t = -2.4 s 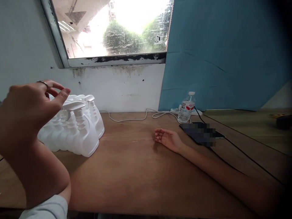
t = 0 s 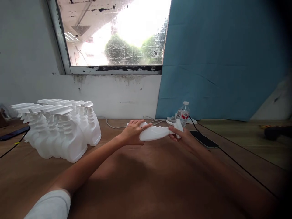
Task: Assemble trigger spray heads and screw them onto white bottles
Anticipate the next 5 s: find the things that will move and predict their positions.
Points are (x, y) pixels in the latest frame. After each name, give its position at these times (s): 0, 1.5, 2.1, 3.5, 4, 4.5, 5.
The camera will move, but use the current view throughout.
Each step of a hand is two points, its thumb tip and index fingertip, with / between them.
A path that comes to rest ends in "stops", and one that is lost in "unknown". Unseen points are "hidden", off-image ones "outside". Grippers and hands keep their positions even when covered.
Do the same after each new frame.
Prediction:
white plastic bottle: (151, 133) (133, 112) (140, 109) (140, 112) stops
white trigger spray head: (177, 127) (229, 116) (224, 111) (136, 142) (133, 143) (132, 144) (131, 146)
thin clear dip tube: hidden (193, 111) (185, 113) (178, 157) stops
left hand: (143, 142)/(152, 125) (130, 109)/(130, 109) (140, 112)/(137, 111) (138, 141)/(136, 140) (132, 135)/(134, 139) (131, 134)/(133, 140) (133, 136)/(134, 142)
right hand: (169, 127)/(169, 130) (213, 119)/(219, 118) (212, 117)/(214, 115) (186, 135)/(185, 134) (203, 142)/(209, 143) (202, 142)/(209, 142) (185, 131)/(186, 134)

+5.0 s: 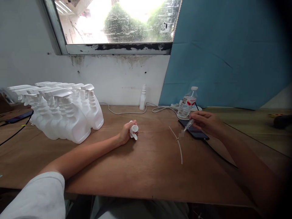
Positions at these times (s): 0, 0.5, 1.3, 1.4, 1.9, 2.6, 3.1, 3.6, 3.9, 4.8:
white trigger spray head: (134, 130) (134, 132) (133, 132) (135, 133) (135, 129) (138, 130) (142, 132) (150, 126) (158, 126) (157, 125)
small white ring gasket: hidden hidden hidden hidden hidden hidden (139, 133) (158, 128) (167, 126) (167, 126)
small clear-handled screwdriver: (188, 126) (186, 125) (155, 132) (156, 132) (156, 133) (150, 145) (150, 145) (173, 123) (179, 122) (182, 120)
left hand: (136, 121)/(136, 127) (135, 124)/(135, 127) (138, 126)/(134, 129) (139, 126)/(135, 129) (139, 126)/(134, 128) (137, 125)/(136, 129) (140, 124)/(138, 130) (150, 127)/(146, 123) (158, 123)/(153, 124) (148, 124)/(146, 123)
right hand: (190, 116)/(191, 119) (184, 118)/(188, 120) (148, 132)/(146, 134) (149, 131)/(148, 135) (150, 131)/(147, 136) (146, 144)/(137, 138) (147, 145)/(139, 144) (168, 123)/(164, 127) (170, 121)/(169, 127) (172, 118)/(178, 129)

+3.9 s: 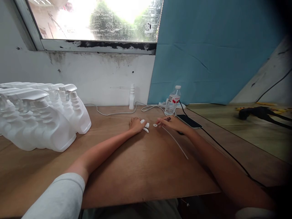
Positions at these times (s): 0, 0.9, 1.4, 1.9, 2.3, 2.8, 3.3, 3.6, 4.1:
small clear-handled screwdriver: (166, 120) (168, 117) (166, 117) (167, 118) (166, 119) (167, 118) (151, 108) (148, 105) (165, 92)
white plastic bottle: (81, 116) (81, 116) (81, 116) (81, 116) (80, 116) (84, 117) (120, 135) (132, 145) (134, 123)
white trigger spray head: (70, 89) (70, 89) (70, 89) (70, 89) (69, 88) (82, 87) (119, 92) (136, 100) (154, 85)
left hand: (147, 122)/(142, 123) (137, 124)/(135, 122) (116, 126)/(116, 125) (69, 72)/(65, 73) (75, 88)/(65, 86) (79, 86)/(78, 85) (111, 87)/(111, 86) (127, 92)/(127, 90) (135, 108)/(135, 112)
right hand: (157, 119)/(157, 125) (159, 117)/(165, 126) (158, 118)/(165, 127) (159, 118)/(165, 127) (158, 119)/(165, 127) (158, 117)/(162, 126) (138, 111)/(136, 108) (131, 113)/(133, 109) (148, 90)/(148, 93)

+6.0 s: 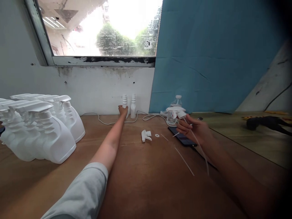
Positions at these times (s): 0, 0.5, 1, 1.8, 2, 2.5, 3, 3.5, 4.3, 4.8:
small clear-handled screwdriver: (177, 134) (174, 137) (162, 154) (163, 156) (178, 136) (177, 125) (177, 133) (174, 139) (173, 139) (171, 135)
white trigger spray head: (176, 113) (170, 117) (143, 138) (134, 147) (129, 143) (127, 144) stops
thin clear dip tube: (201, 146) (199, 147) hidden hidden (183, 171) (178, 151) (178, 149) (171, 150) stops
left hand: (125, 105)/(123, 105) (129, 106)/(127, 106) (138, 129)/(144, 145) (139, 141)/(135, 144) (133, 137)/(130, 142) (128, 137)/(128, 141) stops
right hand: (185, 114)/(191, 122) (177, 118)/(181, 126) (152, 136)/(156, 144) (147, 144)/(161, 148) (167, 126)/(175, 134) (171, 122)/(170, 122) (174, 136)/(179, 139) (172, 143)/(178, 145) (170, 143)/(173, 144) (167, 125)/(167, 128)

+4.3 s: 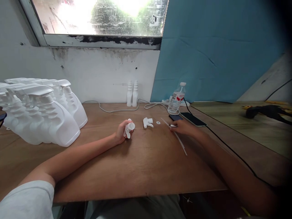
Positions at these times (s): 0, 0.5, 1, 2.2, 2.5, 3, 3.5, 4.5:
small clear-handled screwdriver: (173, 126) (174, 120) (159, 131) (154, 132) (153, 133) (151, 147) (154, 141) (174, 118)
white trigger spray head: (130, 128) (129, 128) (132, 131) (132, 132) (130, 130) (132, 132) (135, 129) (139, 121)
small white ring gasket: hidden hidden hidden hidden hidden (133, 130) (140, 126) (160, 125)
left hand: (131, 122)/(131, 126) (132, 122)/(131, 126) (135, 123)/(133, 127) (134, 126)/(132, 128) (133, 123)/(131, 126) (136, 126)/(135, 130) (136, 121)/(136, 126) (139, 118)/(138, 118)
right hand: (170, 129)/(174, 130) (171, 111)/(170, 114) (153, 130)/(150, 130) (150, 131)/(149, 134) (148, 132)/(146, 133) (144, 146)/(137, 142) (147, 140)/(143, 138) (166, 116)/(164, 125)

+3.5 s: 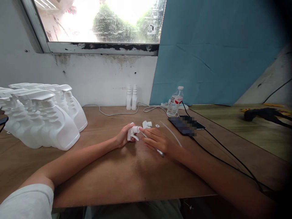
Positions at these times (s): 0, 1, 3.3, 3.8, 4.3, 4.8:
small clear-handled screwdriver: (153, 144) (172, 122) (167, 130) (171, 130) (171, 130) (178, 128)
white trigger spray head: (134, 132) (138, 125) stops
small white ring gasket: (139, 129) (159, 128) stops
white bottle with spray head: (62, 127) (62, 127) (62, 127) (64, 127) (68, 127) (89, 122)
left hand: (135, 124)/(135, 129) (138, 122)/(137, 121) unknown
right hand: (146, 143)/(142, 142) (165, 120)/(163, 128) (159, 127)/(160, 136) (161, 126)/(162, 135) (161, 126)/(161, 134) (166, 122)/(163, 129)

